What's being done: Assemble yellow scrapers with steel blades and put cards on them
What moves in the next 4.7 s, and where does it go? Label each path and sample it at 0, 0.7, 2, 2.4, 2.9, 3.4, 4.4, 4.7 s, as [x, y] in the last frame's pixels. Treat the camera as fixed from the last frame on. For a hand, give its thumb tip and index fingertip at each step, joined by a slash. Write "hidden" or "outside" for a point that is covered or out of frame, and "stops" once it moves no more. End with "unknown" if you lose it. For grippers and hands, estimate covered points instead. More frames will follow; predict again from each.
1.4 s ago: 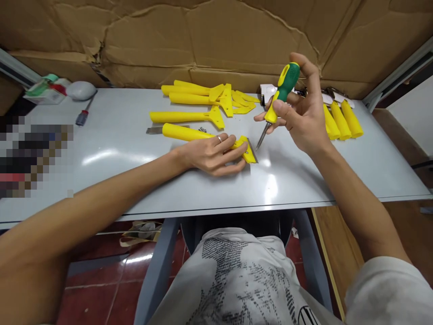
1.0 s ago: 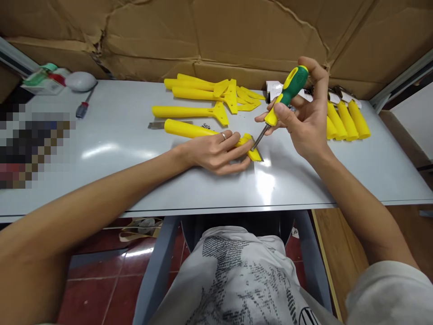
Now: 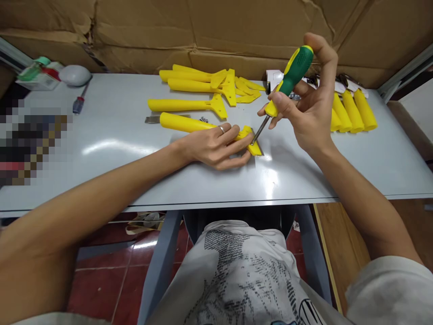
green and yellow screwdriver: [280, 95] [280, 96] hidden [279, 103] [270, 100] [289, 88] [328, 65] [310, 105]
yellow scraper with steel blade: [211, 130] [213, 130] [213, 130] [211, 128] [211, 126] [210, 125] [221, 135] [219, 136]
left hand: [241, 150]/[245, 153] [242, 150]/[245, 151] [239, 147]/[238, 153] [239, 142]/[238, 145] [240, 139]/[240, 142] [240, 138]/[246, 138] [249, 148]/[256, 150] unknown
right hand: [265, 89]/[305, 41] [280, 79]/[302, 38] unknown

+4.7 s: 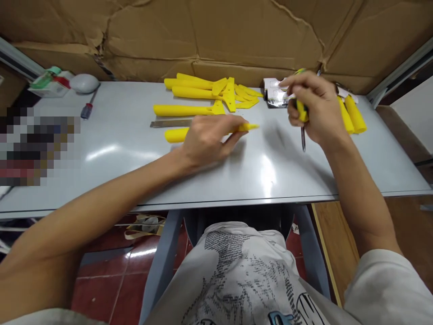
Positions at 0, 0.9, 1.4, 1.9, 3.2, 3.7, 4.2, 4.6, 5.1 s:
green and yellow screwdriver: [302, 110] [296, 117] [281, 145] [279, 149] [284, 126] [284, 114] [284, 96] [276, 107] [271, 108]
right hand: [285, 85]/[284, 85] [283, 105]/[277, 89] [258, 136]/[257, 132] [251, 138]/[261, 143] [268, 116]/[275, 91] [277, 111]/[288, 89] [270, 104]/[306, 68] [262, 118]/[288, 74] [264, 122]/[281, 72]

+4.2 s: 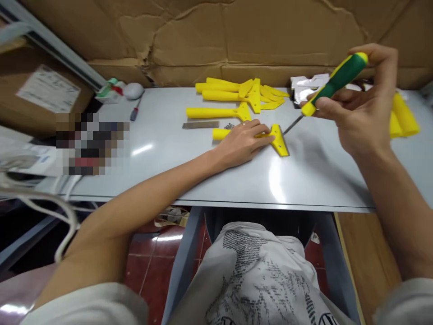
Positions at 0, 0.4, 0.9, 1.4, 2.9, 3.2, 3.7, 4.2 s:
green and yellow screwdriver: [321, 97] [309, 109] [305, 110] [306, 116] [302, 111] stops
right hand: [306, 106]/[350, 65] [293, 121]/[326, 73] [297, 125]/[319, 71] [283, 141]/[313, 80] [301, 129]/[315, 63] [297, 137]/[312, 74] [287, 135]/[313, 71] [299, 132]/[316, 66]

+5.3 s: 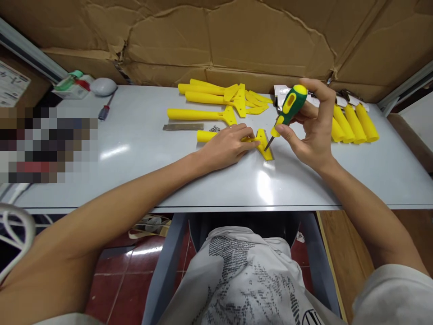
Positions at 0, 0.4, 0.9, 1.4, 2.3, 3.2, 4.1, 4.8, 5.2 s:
green and yellow screwdriver: [283, 119] [300, 111] [286, 119] [285, 120] [286, 118] [288, 119] [287, 118] [285, 119] [292, 114]
right hand: [274, 141]/[299, 84] [283, 127]/[320, 72] [283, 131]/[303, 80] [267, 137]/[300, 91] [286, 134]/[305, 80] [277, 131]/[307, 86] [288, 130]/[305, 79] [276, 131]/[300, 86] [287, 126]/[312, 75]

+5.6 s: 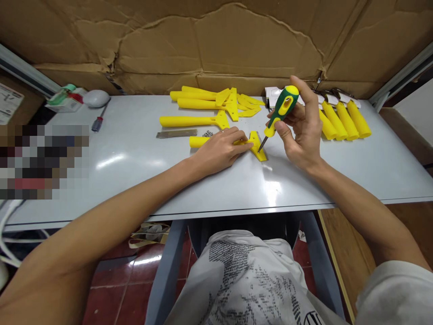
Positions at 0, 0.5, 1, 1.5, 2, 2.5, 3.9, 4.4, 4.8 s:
right hand: [276, 131]/[290, 79] [278, 132]/[287, 78] [278, 132]/[287, 76] [279, 129]/[284, 76] [280, 129]/[281, 81] [270, 135]/[282, 79] [256, 141]/[275, 88] [279, 125]/[294, 71] [277, 128]/[290, 75]

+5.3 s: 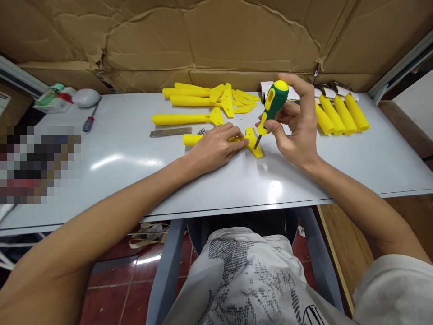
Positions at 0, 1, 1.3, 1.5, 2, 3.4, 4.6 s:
green and yellow screwdriver: [269, 116] [270, 117] [270, 116] [269, 116] [271, 114] [278, 105] [286, 141]
left hand: [241, 145]/[248, 144] [241, 145]/[249, 145] [240, 145]/[249, 145] [242, 146]/[248, 145] [240, 145]/[249, 143] [239, 144]/[249, 145] [236, 140]/[251, 127]
right hand: [259, 129]/[272, 78] [259, 119]/[271, 75] [258, 120]/[272, 74] [266, 125]/[271, 71] [276, 117]/[276, 66] [278, 105]/[285, 54] [254, 125]/[265, 129]

